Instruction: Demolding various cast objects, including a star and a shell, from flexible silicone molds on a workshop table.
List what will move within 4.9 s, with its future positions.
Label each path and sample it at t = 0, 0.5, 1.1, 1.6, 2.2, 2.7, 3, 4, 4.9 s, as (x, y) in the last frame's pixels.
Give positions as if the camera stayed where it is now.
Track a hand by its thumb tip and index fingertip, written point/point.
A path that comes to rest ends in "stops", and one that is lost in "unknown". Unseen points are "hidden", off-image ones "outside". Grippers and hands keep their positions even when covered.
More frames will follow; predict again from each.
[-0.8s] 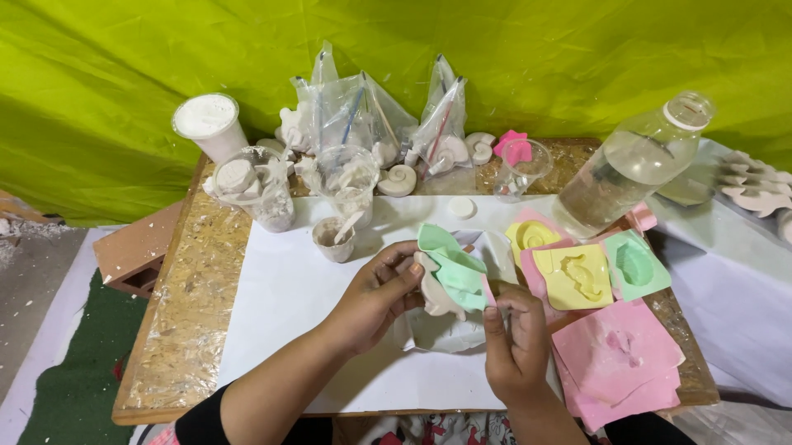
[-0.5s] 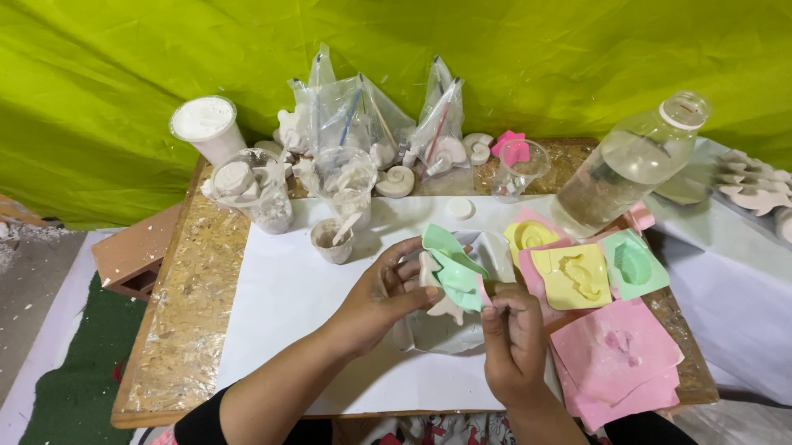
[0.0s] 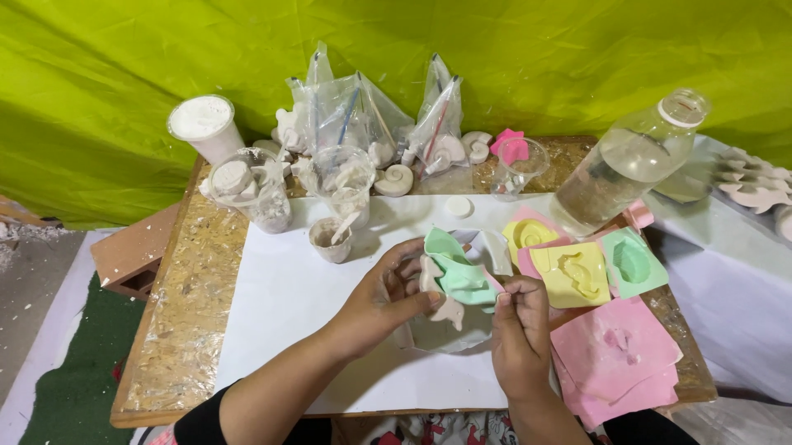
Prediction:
mint green silicone mold with pink edge: (462, 269) (457, 271) (471, 280) (480, 277) (485, 276) (493, 283) (492, 287) (517, 277) (519, 273)
white plaster dolphin cast: (439, 294) (438, 297) (444, 305) (445, 303) (447, 302) (453, 307) (455, 312) (442, 289) (439, 281)
left hand: (438, 297)/(437, 244) (439, 298)/(444, 246) (442, 310)/(451, 259) (440, 304)/(448, 259) (441, 304)/(449, 258) (445, 310)/(456, 269) (447, 316)/(458, 279) (428, 287)/(431, 245) (424, 282)/(422, 241)
right hand: (506, 298)/(503, 294) (472, 313)/(491, 311) (491, 300)/(506, 294) (498, 294)/(511, 301) (501, 293)/(510, 290) (510, 291)/(515, 293) (508, 298)/(533, 317) (541, 290)/(538, 261) (528, 283)/(541, 251)

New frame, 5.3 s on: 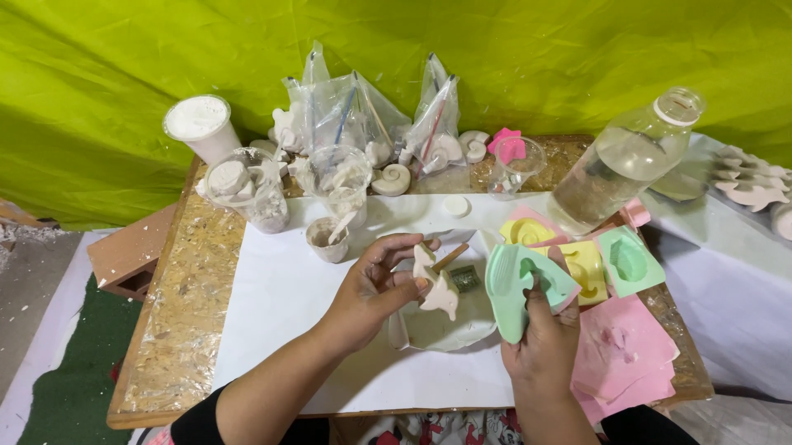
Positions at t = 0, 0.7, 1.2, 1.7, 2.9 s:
mint green silicone mold with pink edge: (527, 286) (627, 274) (584, 284) (636, 266) (615, 247)
white plaster dolphin cast: (436, 282) (437, 285) (435, 284) (433, 282) (420, 267)
left hand: (422, 284)/(419, 243) (420, 284)/(416, 245) (418, 284)/(413, 243) (416, 282)/(409, 241) (402, 269)/(394, 241)
right hand: (532, 281)/(553, 253) (658, 300)/(670, 278) (571, 292)/(587, 260) (635, 283)/(635, 256) (491, 246)/(473, 205)

